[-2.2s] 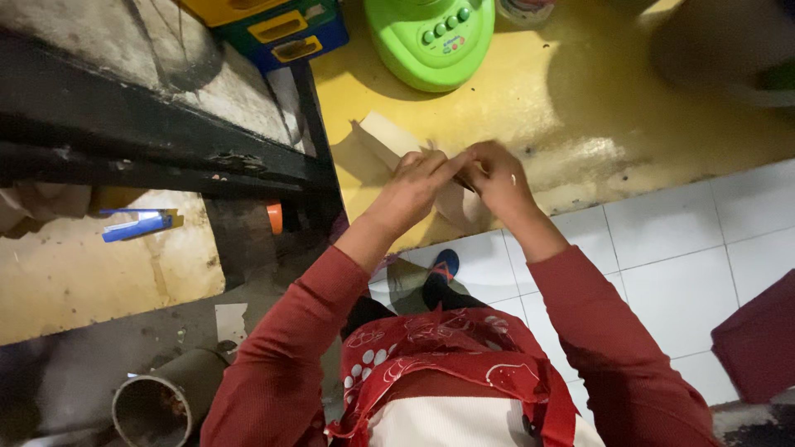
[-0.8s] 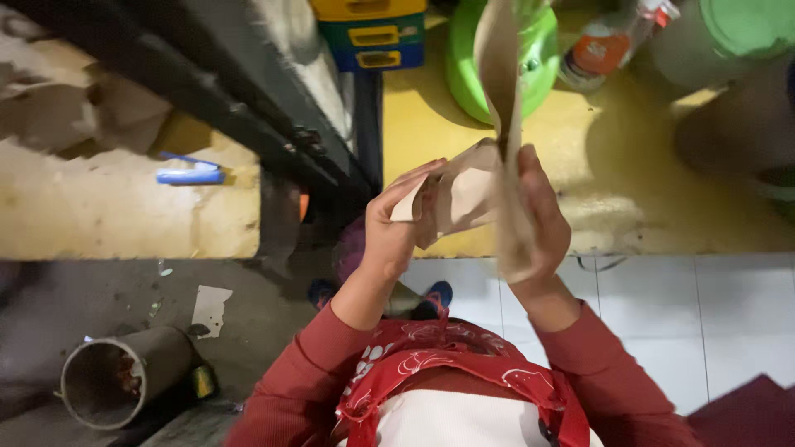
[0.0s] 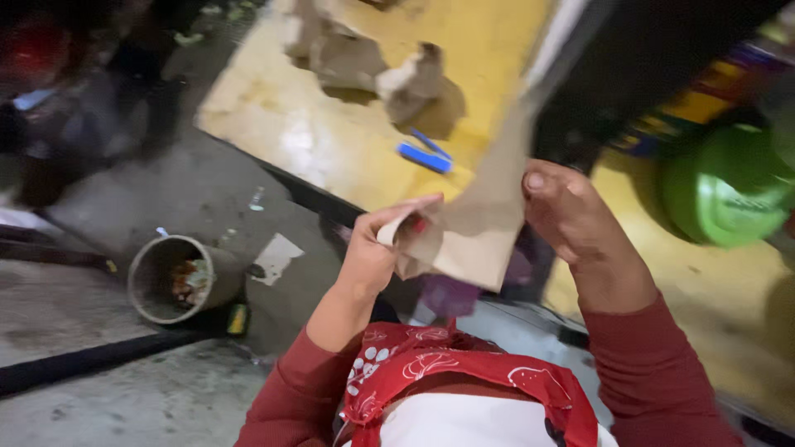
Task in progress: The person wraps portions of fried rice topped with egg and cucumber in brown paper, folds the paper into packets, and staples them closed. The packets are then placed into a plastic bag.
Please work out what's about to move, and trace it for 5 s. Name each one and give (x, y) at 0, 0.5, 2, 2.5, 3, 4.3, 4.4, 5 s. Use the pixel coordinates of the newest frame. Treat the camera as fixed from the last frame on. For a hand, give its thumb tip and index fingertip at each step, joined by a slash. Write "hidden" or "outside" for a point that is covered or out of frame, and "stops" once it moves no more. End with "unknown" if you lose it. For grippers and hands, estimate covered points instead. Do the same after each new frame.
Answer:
brown paper rice packet: (462, 233) (311, 181) (313, 11) (402, 14) hidden hidden hidden hidden
blue stapler: (425, 155) hidden (317, 2) (333, 108) hidden hidden hidden hidden
left hand: (417, 234)/(427, 207) (292, 185)/(300, 162) (306, 5)/outside (380, 20)/outside outside unknown
right hand: (531, 170)/(497, 173) (380, 163)/(379, 155) (310, 35)/outside (328, 129)/(347, 96) outside unknown

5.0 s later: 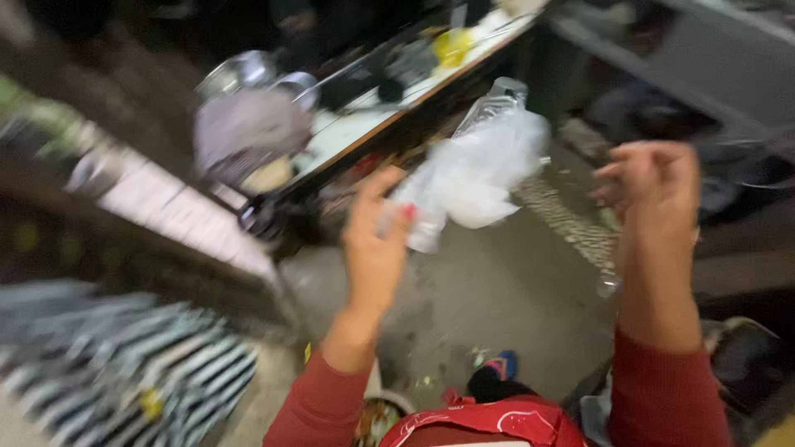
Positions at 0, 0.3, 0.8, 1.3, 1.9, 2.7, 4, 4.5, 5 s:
translucent plastic bag: (472, 168) (647, 153) outside outside outside outside outside outside outside
left hand: (419, 217)/(411, 184) (550, 120)/(550, 97) (776, 160)/outside (760, 147)/outside (781, 129)/outside outside outside outside outside
right hand: (631, 158)/(606, 160) outside/(790, 169) outside outside outside outside outside outside outside

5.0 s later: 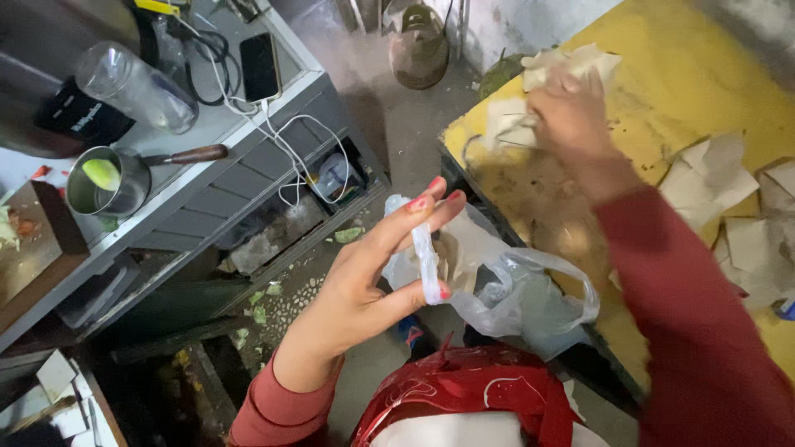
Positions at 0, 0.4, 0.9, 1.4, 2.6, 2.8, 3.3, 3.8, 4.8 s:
brown paper rice packet: (708, 180) (708, 180) (708, 180) (708, 180) (708, 180) (708, 180) (708, 180) outside hidden
brown paper rice packet: (753, 258) (753, 258) (753, 258) (753, 258) (753, 258) (753, 258) (753, 258) (753, 258) outside
brown paper rice packet: (675, 288) (675, 288) hidden hidden (718, 305) (703, 258) (640, 128) (621, 132) hidden
brown paper rice packet: (514, 124) (512, 279) hidden hidden hidden hidden hidden hidden hidden
brown paper rice packet: (578, 66) (578, 66) (560, 88) outside hidden hidden hidden hidden hidden
translucent plastic bag: (484, 273) (447, 275) (567, 275) (757, 225) (761, 118) (737, 124) (690, 129) (679, 136) (664, 133)
left hand: (442, 299)/(427, 203) (480, 345)/(497, 274) (504, 299)/(492, 178) (777, 87)/outside (600, 166)/(687, 43) (609, 188)/(686, 94) (548, 150)/(569, 44) (569, 148)/(606, 46) (578, 152)/(608, 60)
right hand: (537, 120)/(534, 115) (520, 252)/(501, 232) (575, 96)/(595, 66) outside (776, 347)/(784, 311) outside (768, 173)/(782, 169) outside outside

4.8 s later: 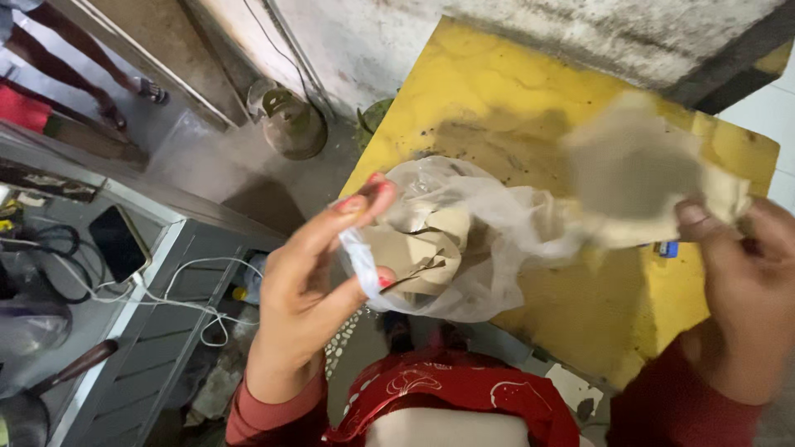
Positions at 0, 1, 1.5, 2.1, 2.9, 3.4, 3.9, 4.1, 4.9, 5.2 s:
brown paper rice packet: hidden (629, 143) (541, 184) hidden hidden hidden hidden hidden hidden hidden
translucent plastic bag: (441, 242) (492, 223) (484, 247) (468, 244) (492, 40) (494, 45) (498, 83) (496, 81) (496, 89) (485, 103)
left hand: (387, 279)/(359, 210) (390, 307)/(347, 238) (405, 273)/(377, 208) (358, 255)/(314, 184) outside outside (526, 14)/(533, 15) outside/(507, 11) (478, 42)/(520, 15) (462, 75)/(507, 52)
right hand: (700, 251)/(702, 233) (654, 130)/(677, 109) (573, 150)/(561, 127) (622, 167)/(591, 166) outside outside outside (524, 4)/(513, 2) (501, 16)/(484, 6) (530, 31)/(530, 18)

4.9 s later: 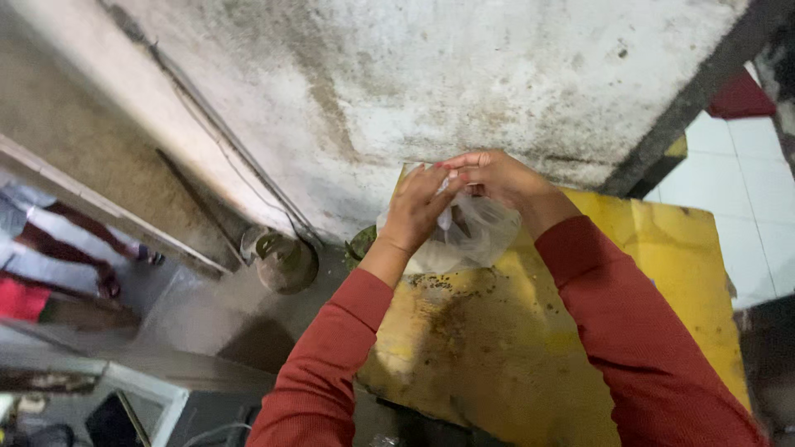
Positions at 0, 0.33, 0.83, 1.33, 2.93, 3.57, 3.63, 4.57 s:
left hand: (438, 193)/(465, 174) (432, 218)/(463, 200) (517, 253)/(481, 201) unknown
right hand: (451, 174)/(436, 167) (477, 174)/(474, 165) (611, 210)/(669, 160) unknown

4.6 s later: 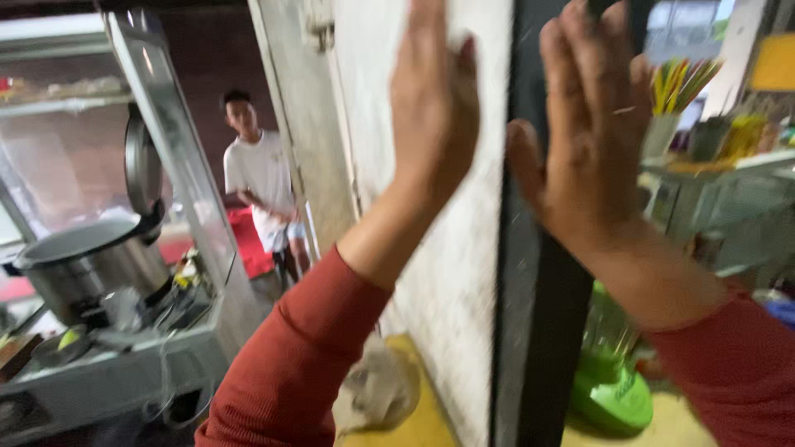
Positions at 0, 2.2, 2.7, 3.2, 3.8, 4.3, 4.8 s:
right hand: (508, 124)/(554, 30) outside unknown

